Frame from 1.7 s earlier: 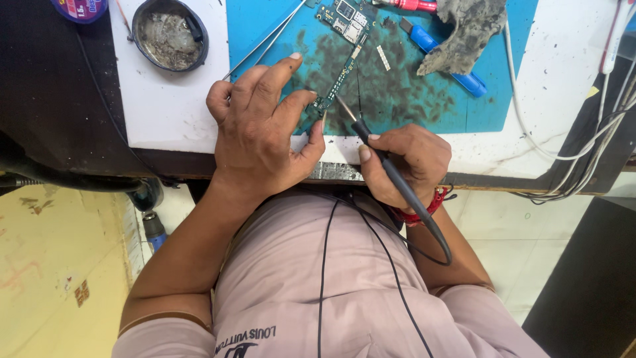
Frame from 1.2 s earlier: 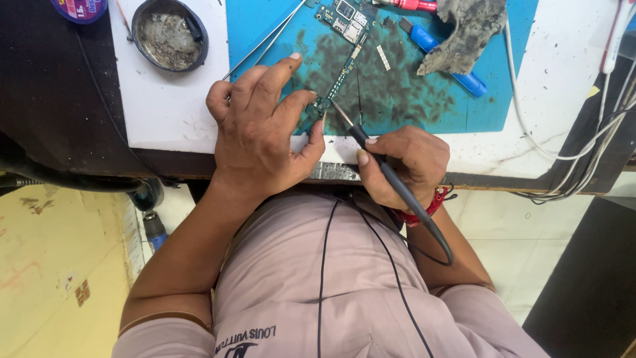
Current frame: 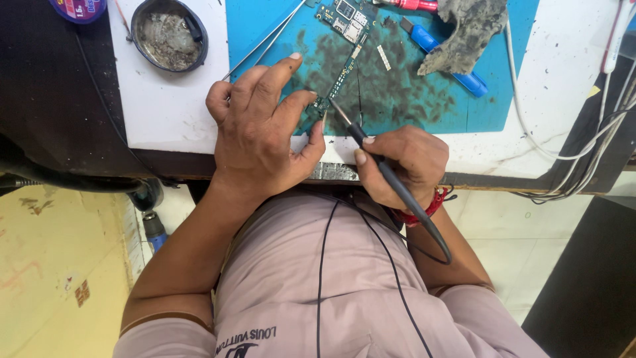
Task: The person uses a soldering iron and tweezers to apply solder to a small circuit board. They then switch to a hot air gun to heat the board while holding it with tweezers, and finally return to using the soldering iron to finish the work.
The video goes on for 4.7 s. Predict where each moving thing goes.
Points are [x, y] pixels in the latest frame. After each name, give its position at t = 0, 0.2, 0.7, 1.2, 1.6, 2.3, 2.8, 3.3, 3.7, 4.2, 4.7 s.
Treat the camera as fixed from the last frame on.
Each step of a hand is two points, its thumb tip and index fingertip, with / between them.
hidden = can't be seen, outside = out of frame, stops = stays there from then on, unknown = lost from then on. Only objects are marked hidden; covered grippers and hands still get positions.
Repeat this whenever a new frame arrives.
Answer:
black soldering iron: [381, 164] [385, 154] [388, 152] [384, 163] [385, 165] [420, 229] [398, 271] [214, 122] outside hidden hidden
green L-shaped circuit board: [350, 55] [349, 55] [350, 55] [350, 55] [350, 56] [321, 119] [298, 184] [449, 23] stops
left hand: [314, 127]/[305, 102] [314, 126]/[305, 102] [315, 126]/[306, 102] [315, 127]/[306, 103] [317, 125]/[308, 99] [293, 176]/[282, 151] [280, 220]/[268, 196] [267, 243]/[276, 209] [203, 248]/[167, 203] [222, 236]/[113, 304] [259, 174]/[237, 143]
right hand: [363, 147]/[373, 141] [365, 139]/[378, 130] [368, 134]/[381, 126] [367, 148]/[377, 142] [368, 152]/[379, 145] [388, 190]/[394, 183] [362, 228]/[371, 228] [187, 86]/[186, 30] outside outside unknown

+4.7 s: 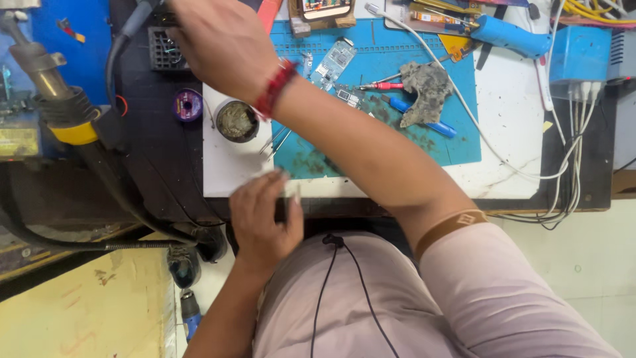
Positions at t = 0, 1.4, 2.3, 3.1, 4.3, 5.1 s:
metal tweezers: [275, 142] [420, 168] [432, 159] [411, 156] [404, 142] [404, 139]
small white connector strip: hidden [382, 132] [379, 136] [352, 170] [349, 156] [350, 155]
left hand: [294, 199]/[283, 176] [364, 149]/[373, 127] [331, 168]/[330, 143] [350, 177]/[345, 168] [350, 177]/[340, 170] [346, 176]/[346, 168]

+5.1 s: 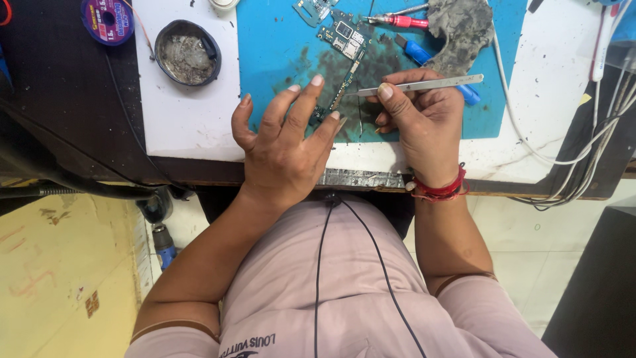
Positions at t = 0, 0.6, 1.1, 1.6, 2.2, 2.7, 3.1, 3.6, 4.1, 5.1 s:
metal tweezers: [414, 87] [413, 87] [412, 89] [413, 90] [409, 101] [410, 99] [413, 98] [429, 99] [444, 128] [285, 175]
black and yellow hot air gun: hidden hidden hidden hidden hidden hidden hidden outside outside [333, 223]
left hand: [331, 128]/[332, 119] [339, 132]/[332, 119] [339, 131]/[333, 116] [338, 131]/[330, 114] [337, 132]/[329, 114] [337, 132]/[329, 114] [339, 135]/[331, 119] [64, 173]/[23, 168] outside/[18, 156] [271, 253]/[236, 191]
right hand: [384, 88]/[386, 82] [383, 89]/[386, 81] [382, 90]/[385, 82] [382, 91]/[386, 83] [378, 99]/[384, 89] [378, 97]/[385, 89] [382, 95]/[389, 87] [403, 94]/[408, 86] [432, 119]/[433, 105] [280, 216]/[278, 204]

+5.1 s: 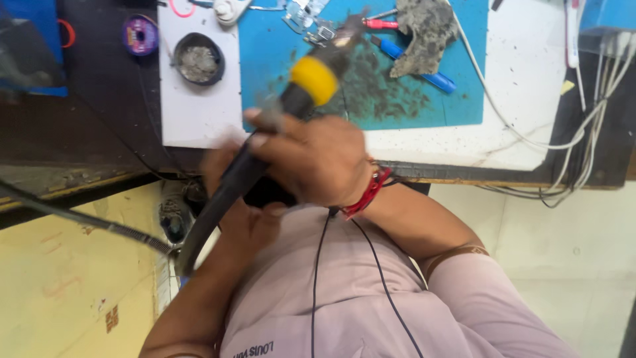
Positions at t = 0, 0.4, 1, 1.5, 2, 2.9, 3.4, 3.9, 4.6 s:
metal tweezers: [270, 117] [366, 71] [346, 57] [344, 58] [351, 63] [379, 50] [391, 99] [377, 110] [377, 115]
green L-shaped circuit board: [322, 36] [322, 36] [331, 47] [337, 46] [344, 53] [345, 47] [351, 53] stops
black and yellow hot air gun: [288, 109] [158, 100] [160, 107] [186, 115] [202, 110] [202, 80] [231, 12] [222, 26] [222, 29]
left hand: [263, 195]/[238, 148] [115, 179]/[122, 143] [73, 167]/[90, 126] [109, 127]/[120, 113] [167, 104]/[155, 98] [252, 55]/[236, 76] outside outside/[231, 22] outside/[229, 13]
right hand: [270, 159]/[263, 137] [345, 78]/[339, 69] [345, 61]/[337, 57] [344, 64]/[336, 59] [347, 65]/[343, 62] [358, 41]/[359, 14] [376, 94]/[379, 70] [364, 110]/[372, 92] [364, 111]/[371, 95]

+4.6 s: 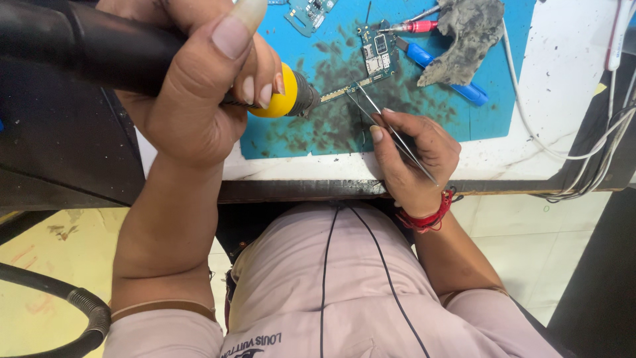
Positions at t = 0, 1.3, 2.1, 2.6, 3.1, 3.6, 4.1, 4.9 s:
metal tweezers: [394, 134] [383, 142] [384, 141] [385, 140] [393, 134] stops
black and yellow hot air gun: [211, 78] [210, 79] [211, 77] [213, 74] [220, 70] [227, 71] stops
left hand: [228, 25]/[219, 52] [223, 20]/[230, 66] [223, 26]/[219, 37] [227, 24]/[223, 34] [228, 20]/[232, 40] [245, 21]/[245, 49] [244, 21]/[243, 59] [245, 23]/[243, 64]
right hand: [378, 127]/[387, 111] [366, 138]/[375, 123] [363, 139]/[374, 121] [367, 139]/[378, 122] [376, 126]/[387, 112] stops

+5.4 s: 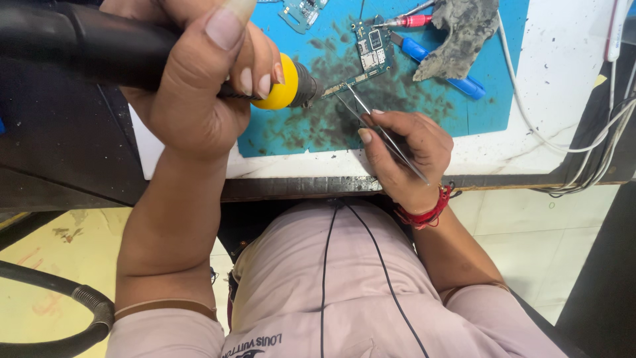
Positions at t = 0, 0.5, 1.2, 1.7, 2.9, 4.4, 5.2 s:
metal tweezers: [386, 136] [384, 137] [384, 134] [385, 133] [392, 137] [369, 141] [369, 140]
black and yellow hot air gun: [213, 68] [213, 69] [216, 73] [218, 73] [227, 73] [208, 72] [205, 65]
left hand: [221, 22]/[223, 34] [221, 21]/[227, 41] [224, 25]/[224, 61] [230, 22]/[229, 66] [246, 29]/[242, 73] [211, 27]/[223, 40] [212, 9]/[219, 48]
right hand: [365, 131]/[377, 116] [364, 131]/[376, 117] [365, 128]/[377, 115] [366, 128]/[378, 115] [380, 130]/[392, 120] [355, 137]/[366, 126] [354, 136]/[365, 121]

